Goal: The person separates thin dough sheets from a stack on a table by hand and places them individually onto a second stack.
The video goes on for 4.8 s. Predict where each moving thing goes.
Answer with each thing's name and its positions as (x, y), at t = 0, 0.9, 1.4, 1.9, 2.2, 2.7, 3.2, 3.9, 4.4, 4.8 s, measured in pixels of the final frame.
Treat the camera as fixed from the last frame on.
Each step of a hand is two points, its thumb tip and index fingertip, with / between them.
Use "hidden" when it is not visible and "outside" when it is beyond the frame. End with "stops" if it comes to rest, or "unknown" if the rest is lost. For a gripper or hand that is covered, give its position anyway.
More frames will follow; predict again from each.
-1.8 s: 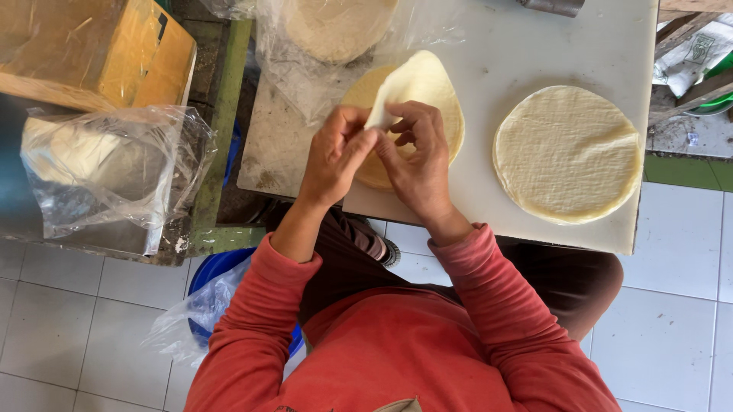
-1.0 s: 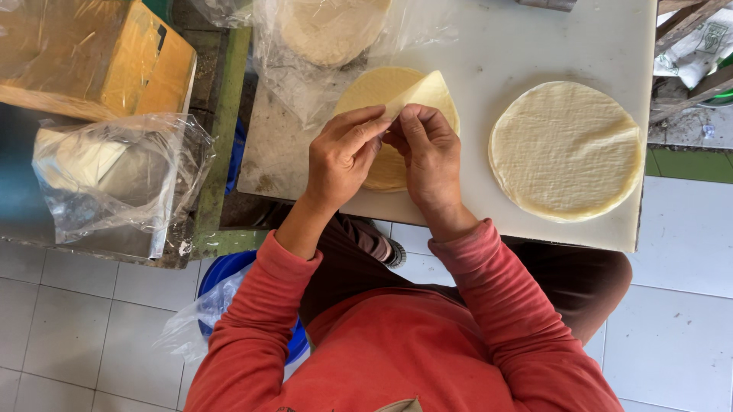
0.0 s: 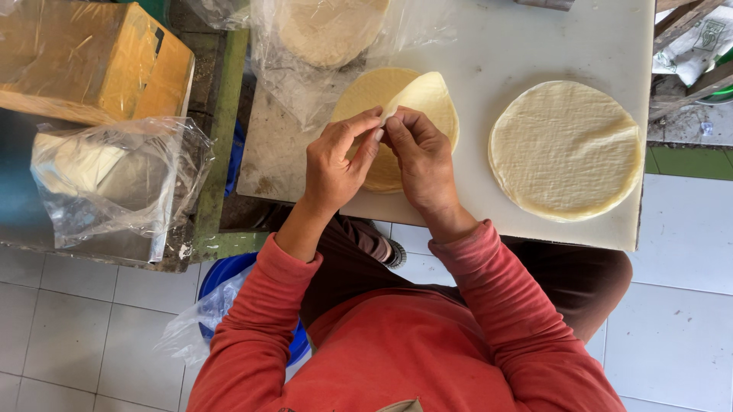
thin round dough sheet: hidden hidden hidden hidden hidden hidden hidden hidden (432, 170) (457, 155)
thin round dough sheet: (421, 97) (422, 101) (424, 110) (426, 109) (433, 115) (416, 105) (414, 115) (433, 124) (398, 162) (380, 139)
left hand: (378, 132)/(375, 117) (379, 135)/(379, 109) (382, 121)/(378, 115) (378, 110)/(370, 113) (380, 109)/(373, 113) (405, 132)/(389, 103) (402, 120)/(395, 118) (419, 138)/(419, 116) (387, 109)/(389, 124) (328, 92)/(352, 101)
right hand: (395, 123)/(385, 115) (396, 122)/(389, 120) (384, 129)/(380, 128) (386, 129)/(382, 127) (392, 126)/(391, 129) (396, 126)/(405, 112) (419, 119)/(408, 109) (436, 131)/(436, 119) (458, 125)/(457, 129) (515, 126)/(497, 140)

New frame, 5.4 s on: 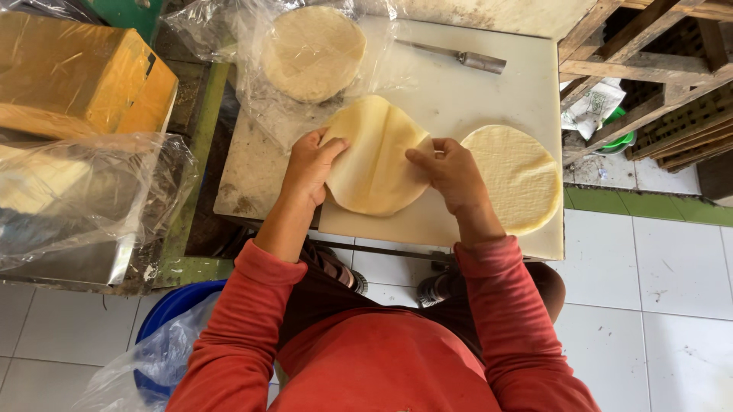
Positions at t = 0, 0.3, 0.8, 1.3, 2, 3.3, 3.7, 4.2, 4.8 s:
thin round dough sheet: (403, 160) (399, 159) (403, 183) (402, 195) (403, 205) (452, 169) (534, 173) (490, 162) (498, 176)
thin round dough sheet: (357, 154) (356, 153) (375, 133) (374, 137) (375, 143) (365, 158) (360, 152) (347, 151) (352, 151)
left hand: (345, 139)/(344, 131) (352, 129)/(358, 121) (348, 116)/(376, 81) (342, 121)/(370, 77) (346, 127)/(371, 82) (326, 131)/(341, 115) (310, 146)/(325, 135) stops
right hand: (412, 150)/(421, 148) (425, 141)/(420, 139) (456, 172)/(391, 152) (466, 178)/(396, 156) (448, 171)/(396, 163) (511, 162)/(501, 159) (593, 131)/(575, 140) (495, 207)/(484, 196) (550, 170)/(556, 164)

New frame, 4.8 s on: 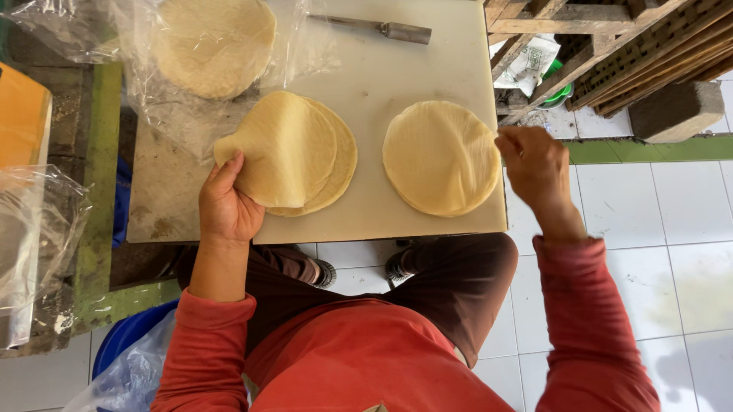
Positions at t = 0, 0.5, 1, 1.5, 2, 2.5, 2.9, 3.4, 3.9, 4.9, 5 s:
thin round dough sheet: (282, 149) (285, 147) (286, 148) (286, 149) (285, 150) (286, 149) (280, 156) (269, 164) (253, 170) (289, 160) (290, 159)
left hand: (233, 154)/(243, 137) (235, 152)/(246, 137) (238, 153)/(248, 137) (238, 154)/(250, 138) (239, 155)/(249, 140) (240, 154)/(252, 140) (232, 161)/(238, 143) (241, 201)/(252, 179) (275, 209)/(265, 173) (304, 213)/(286, 167) (301, 213)/(287, 166)
right hand: (492, 144)/(497, 136) (491, 129)/(495, 126) (464, 156)/(476, 130) (464, 210)/(458, 196) (463, 208)/(463, 201) (463, 206)/(467, 203) (425, 219)/(432, 208) (278, 211)/(267, 192) (287, 206)/(270, 195) (333, 208)/(312, 196) (330, 209)/(314, 199)

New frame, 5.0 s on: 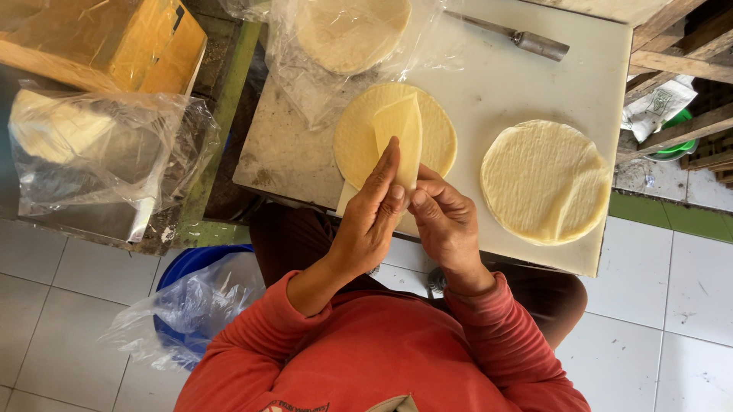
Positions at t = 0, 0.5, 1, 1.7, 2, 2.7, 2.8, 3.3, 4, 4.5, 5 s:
thin round dough sheet: (401, 140) (406, 140) (408, 143) (388, 149) (388, 152) (382, 155) (384, 153) (382, 168) (398, 174) (388, 178) (388, 194)
thin round dough sheet: hidden hidden hidden hidden hidden hidden hidden hidden (381, 189) (377, 196) (364, 198)
left hand: (398, 193)/(397, 145) (404, 201)/(399, 148) (397, 199)/(409, 160) (381, 187)/(382, 183) (392, 194)/(389, 187) (372, 180)/(366, 178) (379, 187)/(372, 182) (383, 177)/(384, 183) (375, 179)/(372, 172) (376, 179)/(382, 174) (356, 175)/(366, 181)
right hand: (422, 197)/(410, 184) (411, 199)/(402, 196) (398, 201)/(404, 193) (400, 195)/(403, 191) (407, 189)/(406, 188) (385, 200)/(405, 188) (383, 202)/(401, 188) (403, 201)/(415, 182) (421, 182)/(414, 177) (392, 192)/(392, 180) (393, 190)/(389, 180)

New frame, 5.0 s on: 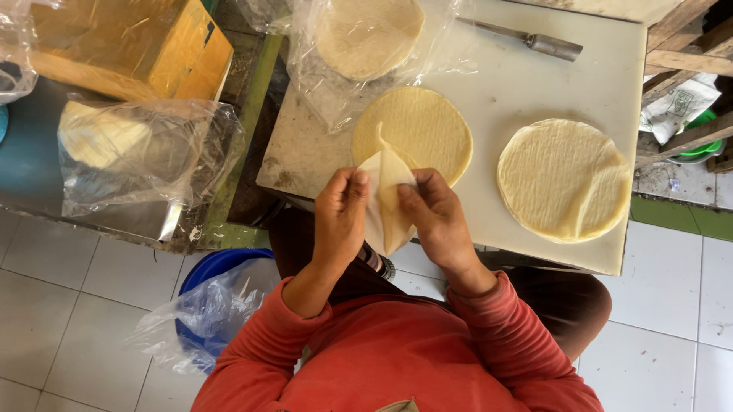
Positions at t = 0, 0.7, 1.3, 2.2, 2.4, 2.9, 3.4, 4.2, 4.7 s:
thin round dough sheet: (396, 192) (409, 184) (436, 164) (420, 121) (411, 134) stops
thin round dough sheet: (373, 197) (381, 196) (365, 175) (302, 198) (316, 218) (475, 233) (632, 106) (561, 165) (551, 164)
left hand: (365, 174)/(375, 181) (355, 170)/(372, 173) (318, 152)/(338, 148) (255, 165)/(269, 160) (296, 176)/(309, 173) (459, 216)/(470, 226) (591, 97)/(585, 91) (526, 218)/(532, 207) (547, 234)/(556, 179)
right hand: (401, 188)/(397, 179) (426, 170)/(415, 170) (486, 155)/(471, 158) (384, 145)/(390, 135) (370, 178)/(370, 146) (514, 228)/(506, 223) (684, 130)/(683, 127) (595, 221)/(592, 199) (608, 173)/(620, 162)

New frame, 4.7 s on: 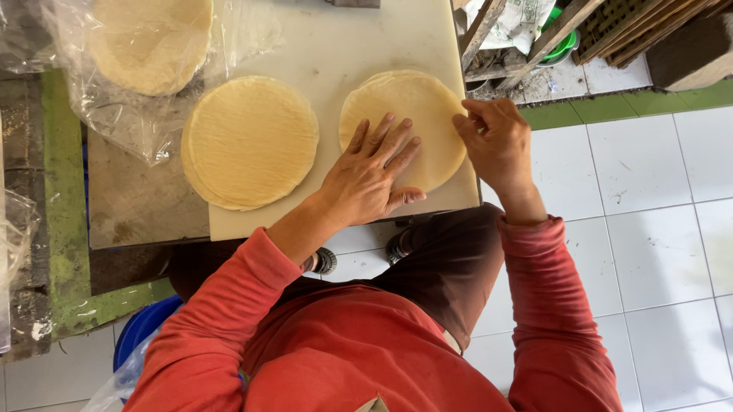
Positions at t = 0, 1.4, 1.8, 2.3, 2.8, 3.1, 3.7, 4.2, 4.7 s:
thin round dough sheet: (405, 126) (410, 128) (410, 126) (412, 127) (405, 119) (401, 117) (406, 131) (396, 140) (396, 140)
left hand: (422, 198)/(414, 140) (414, 188)/(410, 137) (413, 187)/(406, 135) (414, 186)/(407, 136) (413, 199)/(407, 149) (422, 205)/(415, 140) (420, 202)/(415, 141) (401, 200)/(395, 143) (198, 184)/(174, 158)
right hand: (460, 118)/(467, 103) (459, 123)/(469, 113) (455, 127)/(468, 116) (466, 119)/(475, 103) (398, 182)/(389, 149) (415, 166)/(401, 147) (461, 140)/(475, 117) (444, 140)/(455, 125) (233, 209)/(228, 190)

